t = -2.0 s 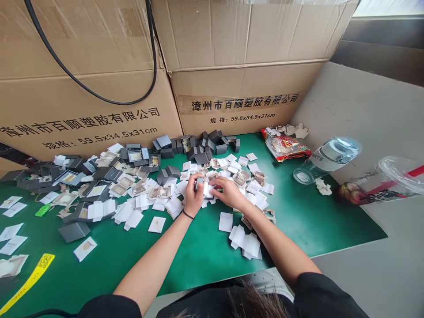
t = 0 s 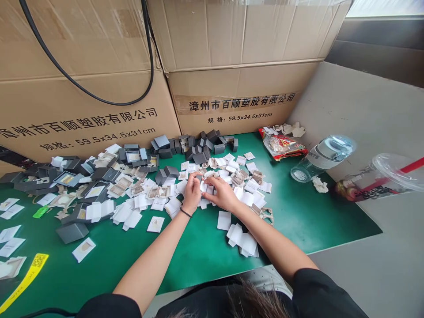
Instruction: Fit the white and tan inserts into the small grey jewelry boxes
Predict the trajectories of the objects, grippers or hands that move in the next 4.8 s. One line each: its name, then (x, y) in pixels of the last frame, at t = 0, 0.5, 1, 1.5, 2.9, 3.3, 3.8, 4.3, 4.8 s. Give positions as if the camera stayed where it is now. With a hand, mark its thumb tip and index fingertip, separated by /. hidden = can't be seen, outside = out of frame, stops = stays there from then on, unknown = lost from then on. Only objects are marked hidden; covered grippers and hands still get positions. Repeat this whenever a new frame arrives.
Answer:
small grey jewelry box: (200, 182) (202, 182) (202, 184) (203, 182) (203, 184) (202, 184) (199, 186) (200, 187) (203, 190)
white folded insert: (203, 186) (206, 189) hidden hidden hidden hidden hidden (203, 193) (206, 196)
right hand: (204, 194)/(203, 184) (206, 195)/(203, 191) (204, 197)/(202, 194) (206, 198)/(203, 195) (202, 197)/(199, 193) (202, 197)/(201, 195) (201, 199)/(199, 197) (206, 189)/(202, 188) (208, 189)/(210, 195)

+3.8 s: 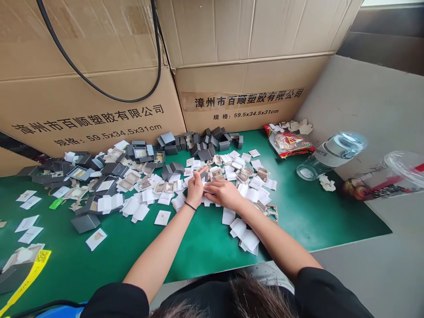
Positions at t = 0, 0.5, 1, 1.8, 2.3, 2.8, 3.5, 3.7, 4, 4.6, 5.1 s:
small grey jewelry box: (204, 181) (205, 182) (208, 185) (213, 181) (214, 181) (213, 181) (215, 175) stops
white folded insert: hidden (208, 188) (211, 191) (214, 186) (215, 189) (214, 187) (215, 181) stops
right hand: (206, 194)/(203, 192) (211, 184)/(207, 184) (213, 185)/(215, 190) (217, 180)/(218, 184) (216, 181)/(219, 186) (217, 181)/(222, 188) (219, 176)/(221, 182) (218, 175)/(221, 182) (216, 175)/(219, 183) (216, 176)/(214, 175) (221, 173)/(216, 175)

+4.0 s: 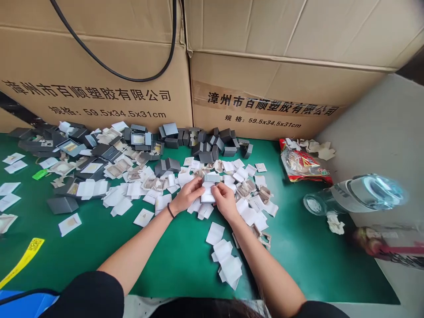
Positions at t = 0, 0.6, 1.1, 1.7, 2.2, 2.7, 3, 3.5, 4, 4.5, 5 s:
small grey jewelry box: (210, 185) (210, 182) (211, 184) (208, 183) (215, 192) (210, 184) (212, 185) (219, 139) hidden hidden hidden
small grey jewelry box: (168, 131) (168, 131) (168, 131) (168, 131) (168, 131) (168, 131) (168, 131) (168, 131) (167, 128) (169, 113) (203, 180)
left hand: (206, 188)/(208, 185) (207, 186)/(210, 178) (204, 188)/(207, 169) (202, 184)/(208, 172) (211, 202)/(219, 189) (207, 192)/(213, 179) (208, 194)/(215, 179) (220, 144)/(219, 128) (186, 135)/(181, 120) (175, 123)/(168, 113) (198, 174)/(214, 178)
right hand: (212, 185)/(214, 194) (212, 186)/(211, 183) (218, 184)/(212, 184) (212, 187)/(212, 186) (214, 195)/(214, 195) (209, 196)/(209, 176) (212, 193)/(208, 180) (230, 191)/(229, 169) (237, 186)/(224, 176) (233, 185)/(225, 186) (236, 179)/(231, 179)

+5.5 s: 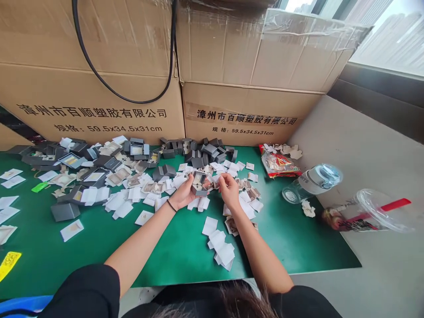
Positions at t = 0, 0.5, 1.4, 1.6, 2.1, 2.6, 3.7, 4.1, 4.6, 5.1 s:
white and tan insert: (216, 181) (203, 188) (202, 191) (202, 190) (201, 188) (200, 185) (200, 184) (200, 190) stops
right hand: (220, 177)/(217, 179) (209, 186)/(206, 187) (209, 189)/(203, 189) (208, 189)/(202, 189) (206, 189)/(201, 189) (212, 192)/(201, 193) (210, 192)/(200, 192) (210, 193)/(200, 192) (211, 192)/(201, 186) (210, 194)/(200, 182)

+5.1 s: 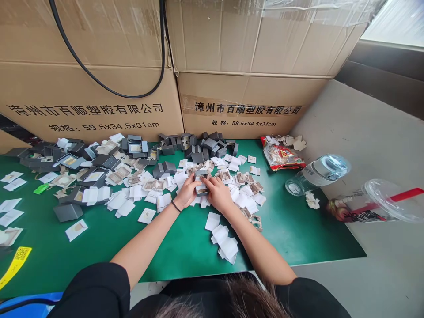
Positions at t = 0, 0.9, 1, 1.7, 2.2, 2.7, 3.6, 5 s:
white square insert: hidden hidden hidden (236, 173) (221, 172) (211, 177) (208, 178) (202, 177)
left hand: (202, 183)/(203, 172) (200, 179)/(202, 171) (200, 179)/(202, 170) (200, 178)/(203, 171) (196, 173)/(205, 167) (204, 179)/(208, 172) stops
right hand: (211, 189)/(200, 178) (236, 178)/(233, 178) (236, 181)/(234, 178) (235, 172)/(238, 175) (224, 174)/(227, 169) (216, 178)/(212, 177) (213, 179)/(207, 179) (218, 197)/(217, 191)

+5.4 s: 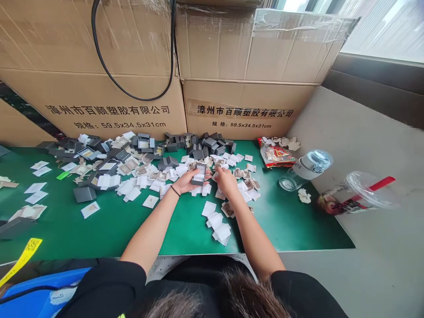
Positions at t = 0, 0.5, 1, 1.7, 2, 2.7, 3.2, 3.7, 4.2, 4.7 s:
small grey jewelry box: (199, 174) (199, 174) (199, 175) (198, 176) (202, 185) (198, 175) (199, 176) (201, 179) (198, 176) (199, 175)
white and tan insert: (198, 178) (198, 178) (198, 179) (197, 179) (201, 188) (197, 178) (197, 179) (200, 182) (197, 179) (198, 177)
white square insert: (200, 169) (201, 170) (200, 170) (201, 170) (207, 179) (201, 169) (202, 171) (205, 173) (202, 171) (202, 170)
white and tan folded insert: hidden hidden hidden (229, 173) (218, 176) (214, 173) (214, 173) (216, 177) (213, 172) (213, 175)
left hand: (201, 171)/(207, 168) (201, 171)/(209, 170) (201, 170)/(208, 170) (200, 168)/(209, 168) (206, 177)/(213, 178) (200, 167)/(208, 166) (201, 169)/(209, 168) (204, 171)/(211, 172) (200, 168)/(209, 168) (200, 168)/(209, 169)
right hand: (217, 178)/(216, 172) (221, 191)/(220, 184) (224, 180)/(223, 178) (227, 173)/(231, 161) (218, 177)/(218, 175) (219, 172)/(218, 171) (217, 177)/(216, 172) (217, 175)/(217, 179) (217, 177)/(213, 169) (218, 181)/(215, 183)

